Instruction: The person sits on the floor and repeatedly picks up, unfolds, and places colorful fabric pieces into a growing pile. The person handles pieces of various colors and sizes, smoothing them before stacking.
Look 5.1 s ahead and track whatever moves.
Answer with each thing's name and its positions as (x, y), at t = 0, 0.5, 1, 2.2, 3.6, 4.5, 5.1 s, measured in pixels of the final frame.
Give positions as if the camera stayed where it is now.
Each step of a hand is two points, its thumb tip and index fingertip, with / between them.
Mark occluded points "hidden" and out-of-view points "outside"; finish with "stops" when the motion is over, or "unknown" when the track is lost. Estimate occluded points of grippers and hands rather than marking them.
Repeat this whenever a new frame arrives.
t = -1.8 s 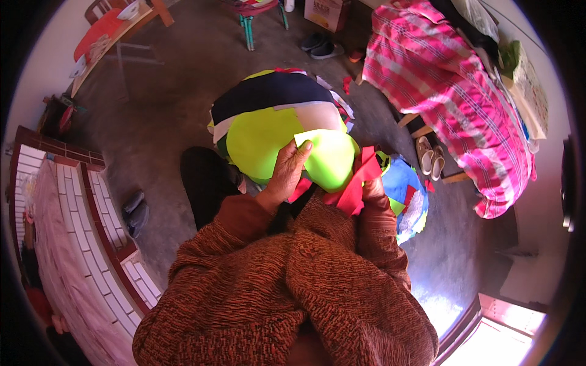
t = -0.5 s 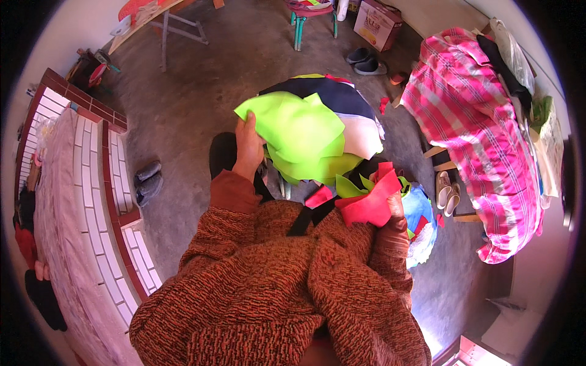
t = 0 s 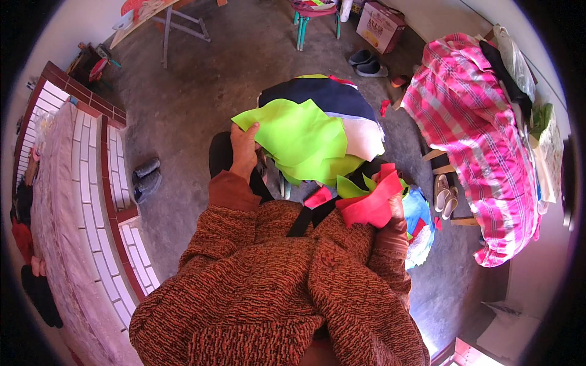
wide neon green fabric piece: (295, 131) (314, 137) stops
long red fabric strip: (371, 203) (374, 202) (373, 198) (361, 173) (344, 168) (342, 167) (328, 146)
short red fabric piece: hidden hidden hidden (357, 201) (355, 205) (361, 196) (398, 204)
angular neon green fabric piece: (352, 188) (352, 184) (365, 177) hidden (350, 191) (369, 178) (413, 198)
left hand: (256, 122)/(250, 117) (271, 121)/(255, 104) (364, 200)/(361, 185) (334, 154)/(343, 163) (343, 170)/(345, 148) (334, 154)/(336, 148) (306, 134)/(313, 127)
right hand: (390, 180)/(380, 173) (398, 178)/(384, 174) (386, 181)/(377, 173) (367, 189)/(374, 164) (366, 180)/(371, 177) (369, 185)/(373, 179) (431, 197)/(424, 195)

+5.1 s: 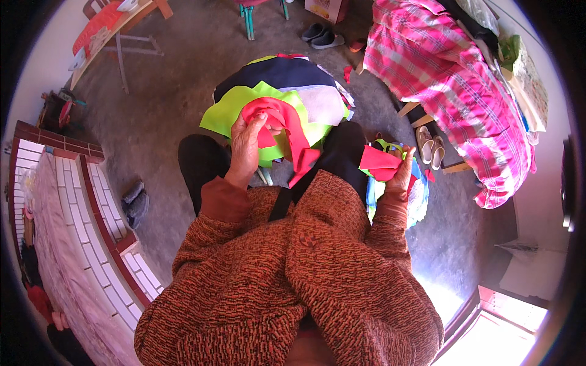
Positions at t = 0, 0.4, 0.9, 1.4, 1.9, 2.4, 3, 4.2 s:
long red fabric strip: (287, 119) (285, 115) (273, 123) (275, 127) (283, 141) (294, 103) (283, 116) (287, 121)
short red fabric piece: (379, 163) (341, 165) (345, 179) (337, 175) (329, 173) (354, 121) (352, 131) (355, 131)
angular neon green fabric piece: (394, 154) (361, 152) (365, 153) (352, 168) (340, 181) (358, 145) (357, 151) (358, 152)
left hand: (262, 113)/(268, 106) (256, 110)/(263, 102) (237, 110)/(250, 98) (240, 113)/(251, 101) (229, 126)/(236, 113) (224, 113)/(228, 112) (222, 116)/(214, 113) (208, 137)/(214, 129)
right hand: (412, 149)/(404, 149) (357, 157)/(363, 156) (362, 152)/(367, 150) (300, 162)/(317, 158) (336, 135)/(338, 137) (373, 96)/(378, 94) (363, 109)/(364, 107) (368, 113)/(367, 109)

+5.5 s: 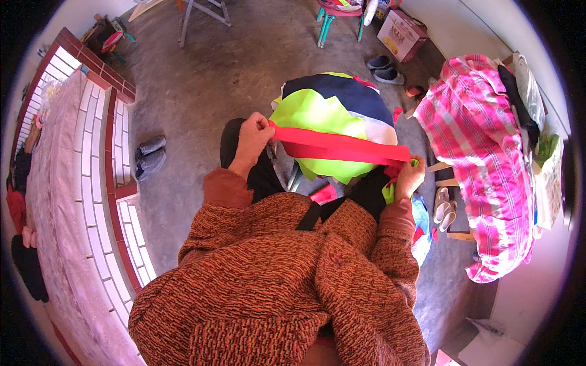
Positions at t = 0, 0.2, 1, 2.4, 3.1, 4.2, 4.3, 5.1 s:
long red fabric strip: (337, 146) (337, 146) (336, 148) (351, 114) stops
short red fabric piece: (391, 172) (391, 171) (391, 172) (393, 166) (382, 179) (364, 166) (364, 165) (362, 157)
angular neon green fabric piece: (389, 192) (388, 192) (389, 192) (385, 178) (371, 188) (355, 193) (355, 193) (357, 186)
left hand: (272, 128)/(269, 126) (277, 138)/(273, 125) (270, 144)/(268, 139) (332, 130)/(331, 111) (338, 133)/(337, 114) (357, 158)/(360, 154) (356, 156)/(359, 152) (357, 172)/(364, 142)
right hand: (408, 155)/(411, 157) (407, 157)/(410, 157) (408, 157)/(410, 158) (416, 152)/(419, 149) (395, 150)/(392, 159) (395, 154)/(384, 146) (395, 156)/(384, 147) (374, 166)/(376, 150)

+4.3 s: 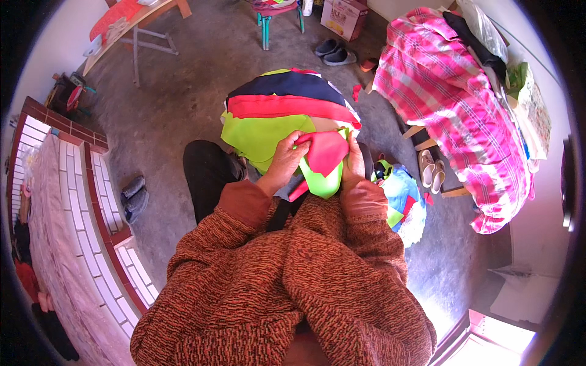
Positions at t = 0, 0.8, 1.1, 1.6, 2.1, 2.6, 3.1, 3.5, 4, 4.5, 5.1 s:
short red fabric piece: (325, 151) (318, 144) (319, 145) (311, 137) (297, 131) (271, 107) (263, 118) (260, 119) (255, 111) stops
angular neon green fabric piece: (323, 181) (321, 174) (327, 182) (321, 173) (323, 159) (329, 159) (332, 158) (332, 158) (333, 150) (315, 125) (309, 137)
left hand: (310, 145)/(313, 140) (313, 160)/(310, 129) (316, 169)/(315, 141) (312, 157)/(312, 148) (285, 129)/(287, 128) (241, 111)/(247, 106) (243, 128)/(239, 116) (237, 130)/(226, 115) (288, 152)/(283, 130) (288, 154)/(282, 131) (281, 142)/(276, 116)
right hand: (353, 133)/(340, 128) (330, 149)/(329, 133) (334, 146)/(331, 133) (324, 156)/(321, 137) (324, 159)/(323, 141) (333, 152)/(331, 137) (335, 152)/(332, 137) (334, 150)/(332, 137) (355, 139)/(345, 131) (305, 144)/(308, 119) (287, 161)/(291, 132)

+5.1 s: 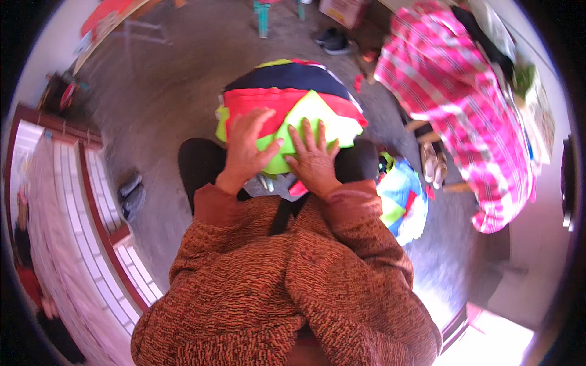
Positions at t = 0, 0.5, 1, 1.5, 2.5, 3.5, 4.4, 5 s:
small pointed neon green fabric piece: (392, 213) (392, 213) (392, 213) (392, 213) (395, 178) (396, 169) (442, 182) (339, 176)
bunch of blue and green fabric: (398, 185) (398, 185) (398, 185) (398, 185) (398, 185) (400, 184) (411, 183) (380, 172)
left hand: (280, 142)/(274, 114) (295, 129)/(300, 110) (294, 129)/(297, 109) (290, 129)/(290, 109) (292, 130)/(289, 111) (295, 131)/(293, 113) (297, 130)/(303, 109) (306, 138)/(304, 119)
right hand: (286, 159)/(290, 128) (311, 162)/(314, 138) (390, 205)/(390, 204) (377, 222)/(384, 229) (382, 182)/(389, 188) (395, 180)/(395, 181) (452, 197)/(448, 188) (343, 189)/(347, 185)

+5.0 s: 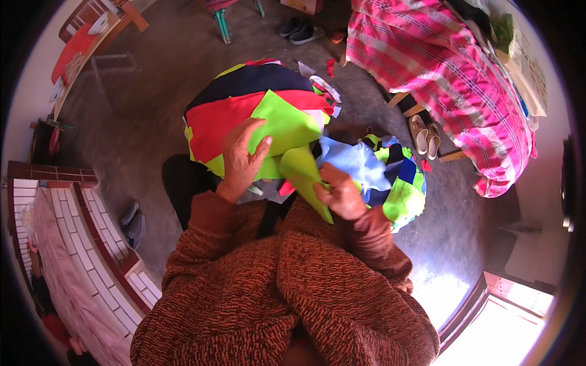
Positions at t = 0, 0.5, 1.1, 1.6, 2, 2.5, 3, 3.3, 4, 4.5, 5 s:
angular neon green fabric piece: (282, 126) (282, 126) (282, 126) (282, 126) (282, 126) (282, 126) (282, 126) (282, 126) (281, 127) (250, 47) (249, 82)
small pointed neon green fabric piece: (305, 178) (300, 186) (275, 186) (180, 105) (217, 87) (208, 95) (182, 101) stops
bunch of blue and green fabric: (353, 165) (339, 165) (337, 165) (324, 169) stops
left hand: (271, 142)/(265, 123) (297, 176)/(296, 164) (267, 151)/(267, 139) (198, 76)/(197, 59) (201, 84)/(203, 73) (206, 97)/(202, 85) (251, 119)/(243, 104) (259, 134)/(245, 124) (265, 117)/(257, 120) (237, 43)/(240, 43) (249, 91)/(241, 87)
right hand: (321, 186)/(323, 182) (314, 187)/(315, 180) (348, 161)/(342, 167) (345, 162)/(341, 166) (345, 162)/(342, 166) (344, 162)/(340, 165) (348, 161)/(343, 164) stops

